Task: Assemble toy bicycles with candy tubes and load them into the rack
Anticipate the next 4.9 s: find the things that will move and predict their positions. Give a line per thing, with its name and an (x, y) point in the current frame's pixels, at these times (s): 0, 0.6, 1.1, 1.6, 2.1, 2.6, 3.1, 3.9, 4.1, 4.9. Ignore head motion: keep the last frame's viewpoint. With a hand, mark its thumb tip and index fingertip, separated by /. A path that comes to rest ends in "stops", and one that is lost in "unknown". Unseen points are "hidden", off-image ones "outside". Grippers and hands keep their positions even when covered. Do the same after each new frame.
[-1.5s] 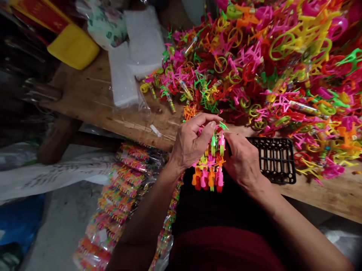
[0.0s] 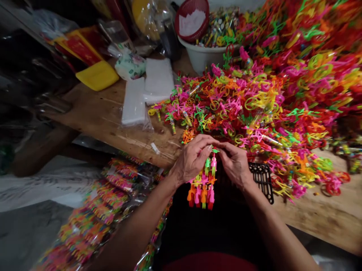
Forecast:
black plastic rack: (252, 181) (235, 178) (231, 175) (233, 178) (234, 177) (236, 177) (237, 175) (238, 178) (235, 178) (234, 175)
yellow toy bicycle: hidden (260, 105) (237, 166) (244, 183) (229, 183) (221, 182) (219, 187) (220, 182) (216, 182) (217, 185)
pink toy bicycle with red wheels: hidden hidden hidden hidden hidden hidden hidden hidden (277, 150) (251, 171)
left hand: (213, 147)/(220, 146) (218, 150)/(221, 152) (222, 148)/(222, 148) (221, 148)/(223, 149) (221, 149)/(222, 150) (223, 150)/(224, 150) (222, 150)/(223, 150) (222, 186)/(231, 172) (222, 187)/(225, 175) (222, 188)/(227, 173)
right hand: (217, 149)/(212, 148) (252, 116)/(255, 121) (244, 174)/(242, 174) (233, 188)/(229, 186) (228, 189)/(222, 191) (225, 187)/(216, 184) (227, 183)/(220, 172) (277, 162)/(278, 151) (276, 149)/(274, 146) (251, 178)/(242, 168)

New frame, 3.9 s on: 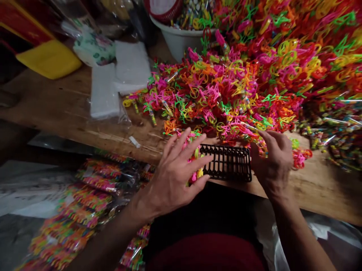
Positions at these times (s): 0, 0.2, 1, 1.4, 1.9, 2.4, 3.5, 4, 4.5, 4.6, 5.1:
black plastic rack: (216, 162) (215, 163) (214, 159) (213, 160) (214, 159) (212, 157) (237, 162) (234, 161) (215, 161) stops
pink toy bicycle with red wheels: hidden (251, 133) (230, 155) (226, 157) (227, 159) (234, 152) (206, 147) stops
left hand: (201, 170)/(209, 157) (202, 172)/(206, 161) (203, 173)/(207, 159) (202, 173)/(207, 158) (203, 171)/(207, 156) (201, 164)/(203, 156) (198, 162)/(203, 154) (204, 146)/(212, 133) (206, 146)/(213, 133) stops
right hand: (253, 145)/(252, 134) (252, 133)/(250, 131) (231, 162)/(222, 154) (235, 166)/(238, 160) (236, 167)/(234, 162) (228, 158)/(229, 157) (207, 149)/(202, 151) (208, 148)/(201, 147) (247, 126)/(246, 132) (247, 126)/(245, 132) (259, 129)/(259, 134)

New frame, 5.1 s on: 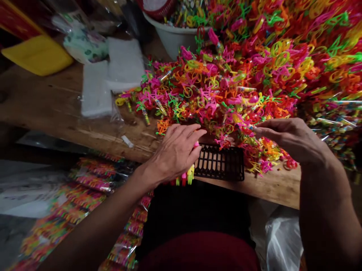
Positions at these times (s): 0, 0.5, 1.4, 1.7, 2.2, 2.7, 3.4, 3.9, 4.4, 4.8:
pink toy bicycle with red wheels: (246, 129) (254, 134) (277, 117) (281, 120) (267, 109) (243, 105) (247, 121) (247, 126) (250, 126) (261, 119)
green toy bicycle with candy tube: hidden hidden hidden hidden hidden (236, 132) (237, 140) (235, 140) (231, 139) (241, 132)
left hand: (199, 145)/(206, 132) (200, 145)/(206, 132) (201, 145)/(205, 131) (201, 145)/(205, 131) (204, 143)/(205, 124) (239, 119)/(236, 116) (248, 132)/(236, 124) (243, 137)/(234, 127) (246, 135)/(232, 131) (252, 126)/(240, 123)
right hand: (251, 129)/(253, 134) (262, 137)/(263, 138) (307, 114)/(300, 116) (310, 116)/(301, 121) (291, 109)/(281, 118) (260, 104)/(250, 110) (253, 120)/(241, 126) (254, 129)/(245, 129) (249, 130)/(243, 135) (257, 121)/(250, 132)

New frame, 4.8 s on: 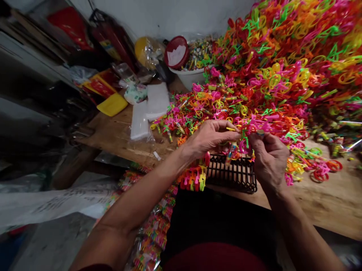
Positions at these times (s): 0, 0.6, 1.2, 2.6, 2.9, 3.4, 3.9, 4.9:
pink toy bicycle with red wheels: (255, 129) (260, 137) (249, 133) (293, 127) (264, 166) (240, 177) (237, 180) (209, 180)
green toy bicycle with candy tube: (238, 142) (243, 128) (249, 118) (254, 130) (238, 121) (232, 106) hidden hidden
left hand: (245, 137)/(237, 135) (248, 130)/(253, 129) (242, 122)/(245, 123) (258, 126)/(262, 123) (241, 112)/(241, 115) (229, 114)/(236, 104) unknown
right hand: (250, 132)/(249, 142) (253, 142)/(254, 135) (252, 141)/(248, 123) (278, 129)/(274, 137) (261, 169)/(258, 163) (251, 183)/(250, 179) (240, 185)/(237, 178) (217, 183)/(211, 183)

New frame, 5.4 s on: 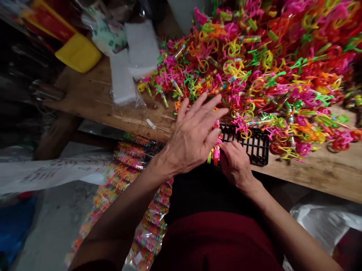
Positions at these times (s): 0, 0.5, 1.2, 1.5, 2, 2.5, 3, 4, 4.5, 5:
pink toy bicycle with yellow wheels: (242, 126) (242, 126) (238, 132) (228, 130) (221, 128) hidden hidden hidden (220, 127) (220, 127)
pink toy bicycle with green wheels: hidden hidden hidden hidden hidden hidden hidden (277, 92) (280, 84) (280, 101)
left hand: (221, 131)/(229, 113) (222, 144)/(225, 134) (217, 142)/(230, 126) (215, 141)/(235, 109) (218, 132)/(235, 94) (223, 126)/(229, 102) (224, 125)/(229, 102) (245, 103)/(245, 81) (271, 90)/(271, 89) (284, 93)/(271, 99)
right hand: (220, 152)/(213, 148) (260, 124)/(253, 118) (234, 137)/(227, 135) (225, 128)/(219, 128) (223, 129)/(220, 133) (257, 112)/(252, 107) (279, 102)/(270, 101) (298, 78)/(296, 90) (296, 81)/(296, 81) (289, 106)/(284, 111)

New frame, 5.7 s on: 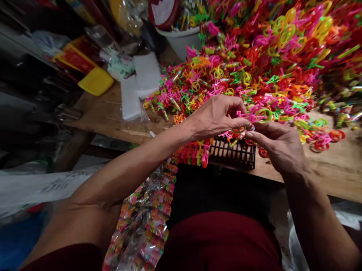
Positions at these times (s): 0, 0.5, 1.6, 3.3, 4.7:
black plastic rack: (221, 151) (221, 151) (221, 151) (218, 144) (212, 142)
yellow toy bicycle: (200, 156) (200, 156) (200, 156) hidden (191, 157)
pink toy bicycle with red wheels: (205, 157) (205, 157) (205, 157) hidden (197, 157)
pink toy bicycle with green wheels: (255, 119) (241, 145) (216, 160) (204, 149) (204, 157)
left hand: (250, 123)/(245, 122) (238, 130)/(246, 109) (206, 121)/(215, 115) (210, 142)/(215, 115) (205, 122)/(208, 125)
right hand: (243, 133)/(246, 133) (230, 154)/(230, 150) (217, 159)/(212, 157) unknown

